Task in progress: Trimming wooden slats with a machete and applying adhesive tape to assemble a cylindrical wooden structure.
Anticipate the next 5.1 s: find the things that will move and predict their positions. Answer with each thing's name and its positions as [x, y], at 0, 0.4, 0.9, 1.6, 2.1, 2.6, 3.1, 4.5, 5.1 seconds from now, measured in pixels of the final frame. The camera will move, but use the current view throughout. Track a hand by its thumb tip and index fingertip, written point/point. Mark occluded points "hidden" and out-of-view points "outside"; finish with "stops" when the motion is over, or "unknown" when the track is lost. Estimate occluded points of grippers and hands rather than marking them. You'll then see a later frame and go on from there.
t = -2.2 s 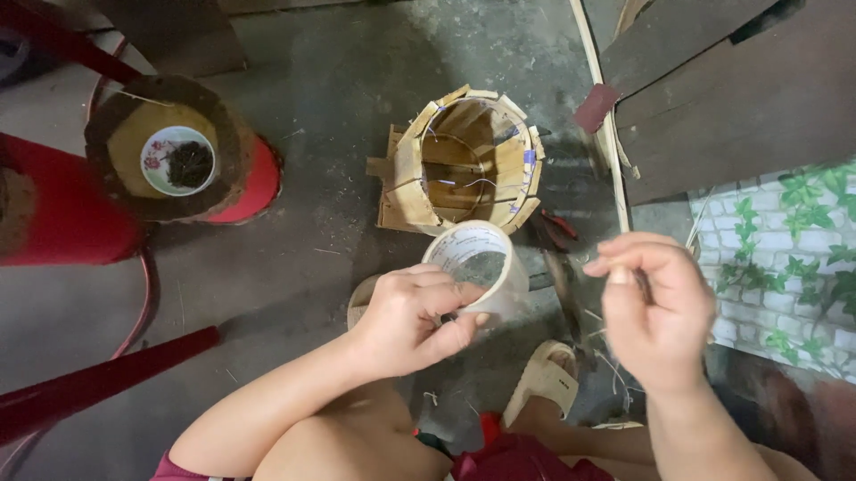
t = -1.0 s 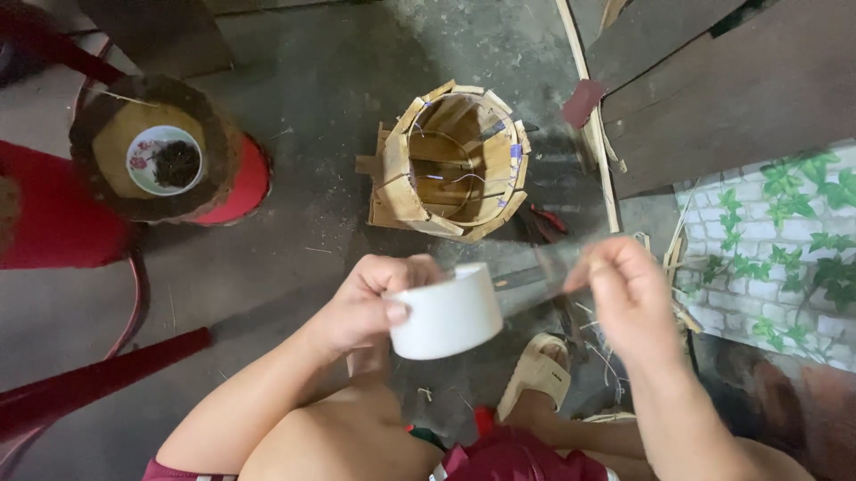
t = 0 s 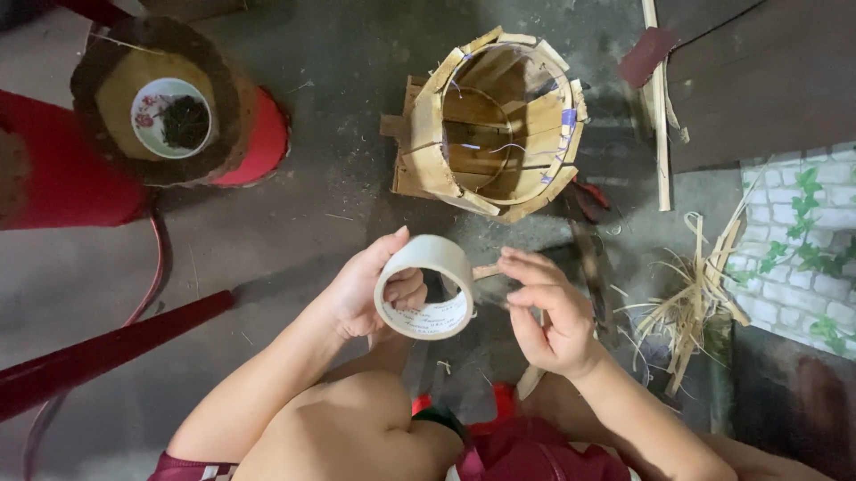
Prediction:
roll of clear adhesive tape: [425, 289] [426, 286] [468, 326] [431, 336] [422, 303] [489, 322] [487, 289] [480, 265] [472, 261]
left hand: [408, 230]/[393, 280] [410, 226]/[393, 274] [408, 258]/[427, 249] [436, 292]/[460, 307] [409, 269]/[422, 271] [458, 282]/[449, 288] [456, 264]/[453, 267] [442, 247]/[450, 244] [442, 242]/[447, 240]
right hand: [504, 300]/[503, 297] [468, 331]/[519, 265] [489, 343]/[489, 337] [514, 327]/[515, 319] [569, 268]/[564, 264] [567, 216]/[564, 214] [557, 192]/[558, 188] [558, 178]/[560, 174] [550, 174]/[551, 171]

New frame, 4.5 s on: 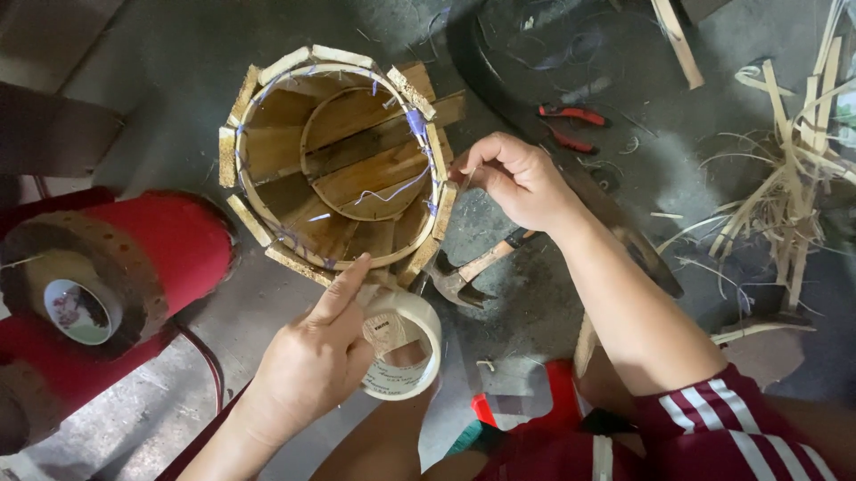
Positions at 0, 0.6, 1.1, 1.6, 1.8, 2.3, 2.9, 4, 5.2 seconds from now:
roll of clear adhesive tape: [393, 345] [387, 339] [389, 335] [387, 335] [385, 333] [381, 333] [371, 329] [362, 329] [284, 313]
left hand: [347, 338]/[354, 331] [349, 328]/[352, 325] [351, 325]/[352, 327] [350, 323]/[348, 326] [348, 319]/[354, 313] [346, 316]/[359, 317] [348, 329]/[339, 329] [336, 314]/[331, 310] [256, 319]/[245, 307]
right hand: [470, 172]/[467, 171] [459, 171]/[458, 168] [456, 163]/[449, 163] [453, 164]/[464, 139] [490, 158]/[472, 136] [382, 262]/[381, 262] [379, 251]/[380, 257] [383, 248]/[381, 258] [393, 238]/[390, 253]

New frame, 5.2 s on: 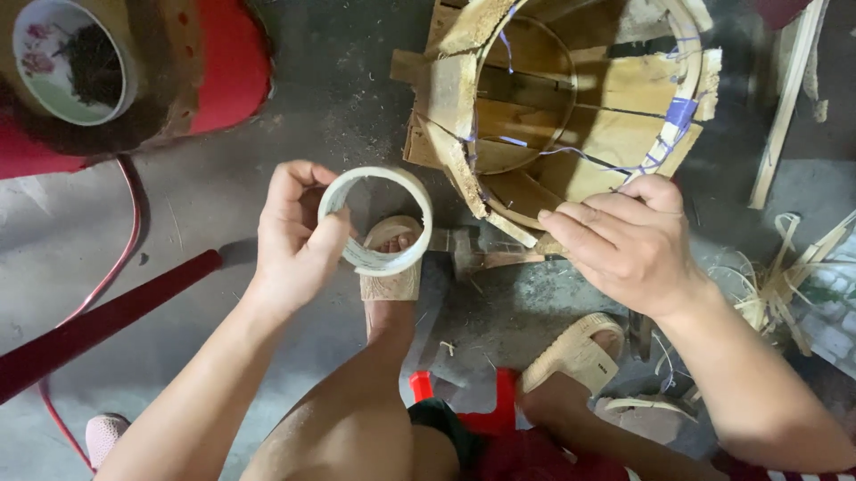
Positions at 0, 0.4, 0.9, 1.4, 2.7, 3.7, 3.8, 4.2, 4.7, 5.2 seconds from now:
roll of clear adhesive tape: [376, 220] [341, 171] [344, 121] [347, 111] [356, 101] [395, 89] [395, 83] [384, 49] outside outside
cylindrical wooden slat structure: [567, 107] [564, 108] [564, 100] [561, 98] [547, 100] [557, 92] [555, 93] [566, 96] stops
left hand: [339, 210]/[335, 190] [305, 182]/[291, 143] [305, 139]/[281, 90] [309, 133]/[283, 86] [313, 115]/[284, 71] [349, 58]/outside [355, 59]/outside [348, 11]/outside outside outside
right hand: [555, 208]/[544, 221] [555, 206]/[545, 223] [552, 208]/[544, 221] [552, 227]/[546, 207] [454, 197]/[493, 154] [465, 192]/[496, 167] [465, 191]/[496, 169] [466, 195]/[499, 170] [466, 198]/[497, 175] [463, 195]/[494, 179]

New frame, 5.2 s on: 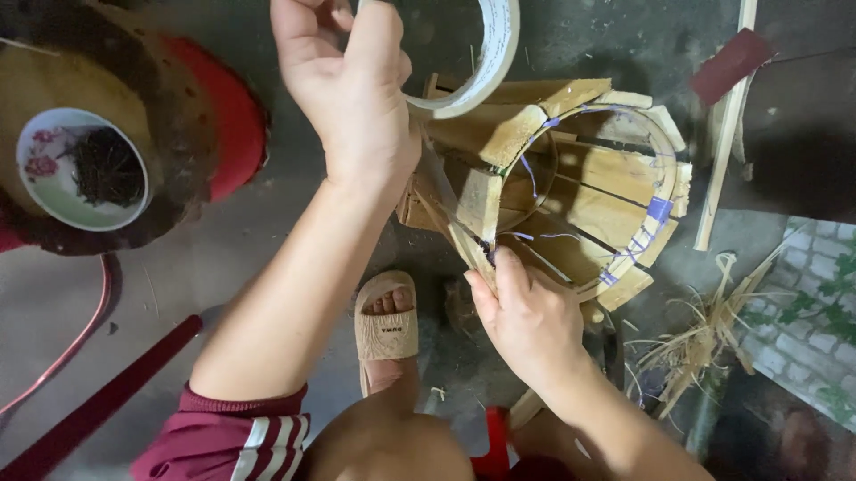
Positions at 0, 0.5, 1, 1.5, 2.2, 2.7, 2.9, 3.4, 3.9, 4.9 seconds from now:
roll of clear adhesive tape: [441, 36] [474, 19] [483, 14] [498, 10] [522, 13] [480, 45] [439, 80] [424, 144] [460, 152] [434, 144]
cylindrical wooden slat structure: [562, 191] [569, 196] [567, 195] [571, 198] [577, 196] [586, 180] [585, 176] [589, 167] [595, 164] [600, 167]
left hand: outside [425, 11]/outside outside outside outside [431, 36]/outside [396, 85]/[364, 41] [382, 138]/[315, 74] [443, 143]/[427, 34] [407, 118]/[380, 59]
right hand: [471, 272]/[499, 257] [470, 279]/[501, 263] [449, 281]/[549, 186] [461, 231]/[508, 189] [475, 222]/[506, 186] [501, 244]/[523, 207] [494, 257]/[510, 220] [519, 272]/[521, 233] [525, 269]/[533, 233] [494, 236]/[520, 195]

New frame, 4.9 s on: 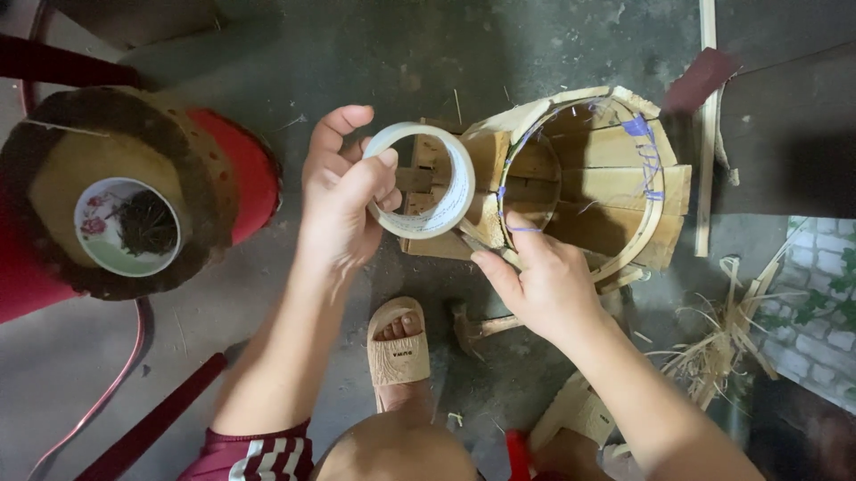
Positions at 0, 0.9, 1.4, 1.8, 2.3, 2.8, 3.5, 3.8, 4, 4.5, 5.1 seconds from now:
roll of clear adhesive tape: [417, 180] [410, 144] [404, 109] [411, 77] [442, 52] [460, 45] [490, 43] [511, 44] [523, 44] [436, 77] [391, 191]
cylindrical wooden slat structure: [570, 187] [567, 186] [567, 188] [565, 190] [567, 188] [570, 188] [572, 188] [572, 190] [573, 188] [559, 169] [558, 170]
left hand: [392, 161]/[366, 115] [376, 127]/[342, 96] [360, 101]/[331, 86] [365, 74]/[340, 78] [395, 39]/[370, 50] [416, 32]/[386, 41] [448, 26]/[416, 32] [474, 25]/[438, 30] [489, 17]/[461, 21] [389, 61]/[364, 43] [343, 187]/[330, 139]
right hand: [481, 257]/[502, 218] [479, 252]/[500, 226] [482, 250]/[499, 230] [475, 251]/[501, 226] [477, 252]/[499, 225] [476, 251]/[499, 227] [476, 251]/[501, 227] [474, 251]/[501, 224] [465, 259]/[500, 221] [494, 268]/[509, 235] [544, 277]/[526, 244]

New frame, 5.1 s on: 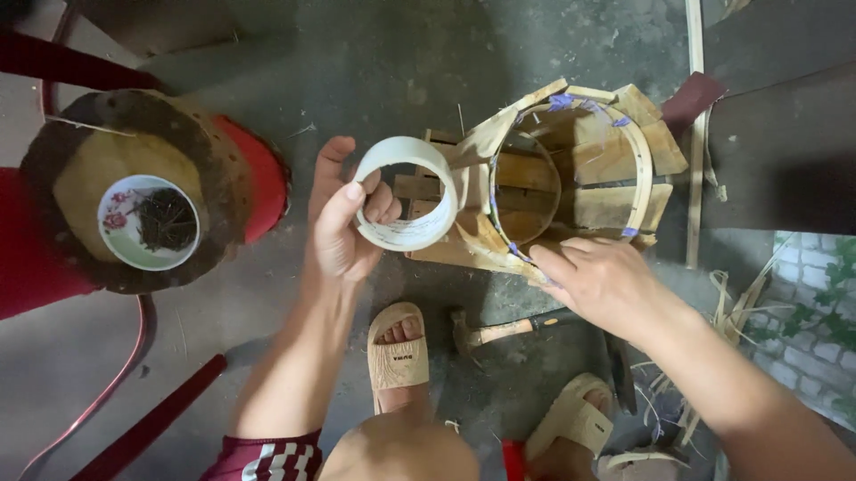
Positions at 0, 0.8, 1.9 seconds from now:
roll of clear adhesive tape: [404, 194] [409, 192] [429, 165]
left hand: [360, 188]/[348, 144] [364, 184]/[360, 154] [381, 146]/[365, 132]
right hand: [544, 281]/[528, 250] [719, 198]/[698, 184] [481, 244]/[502, 229]

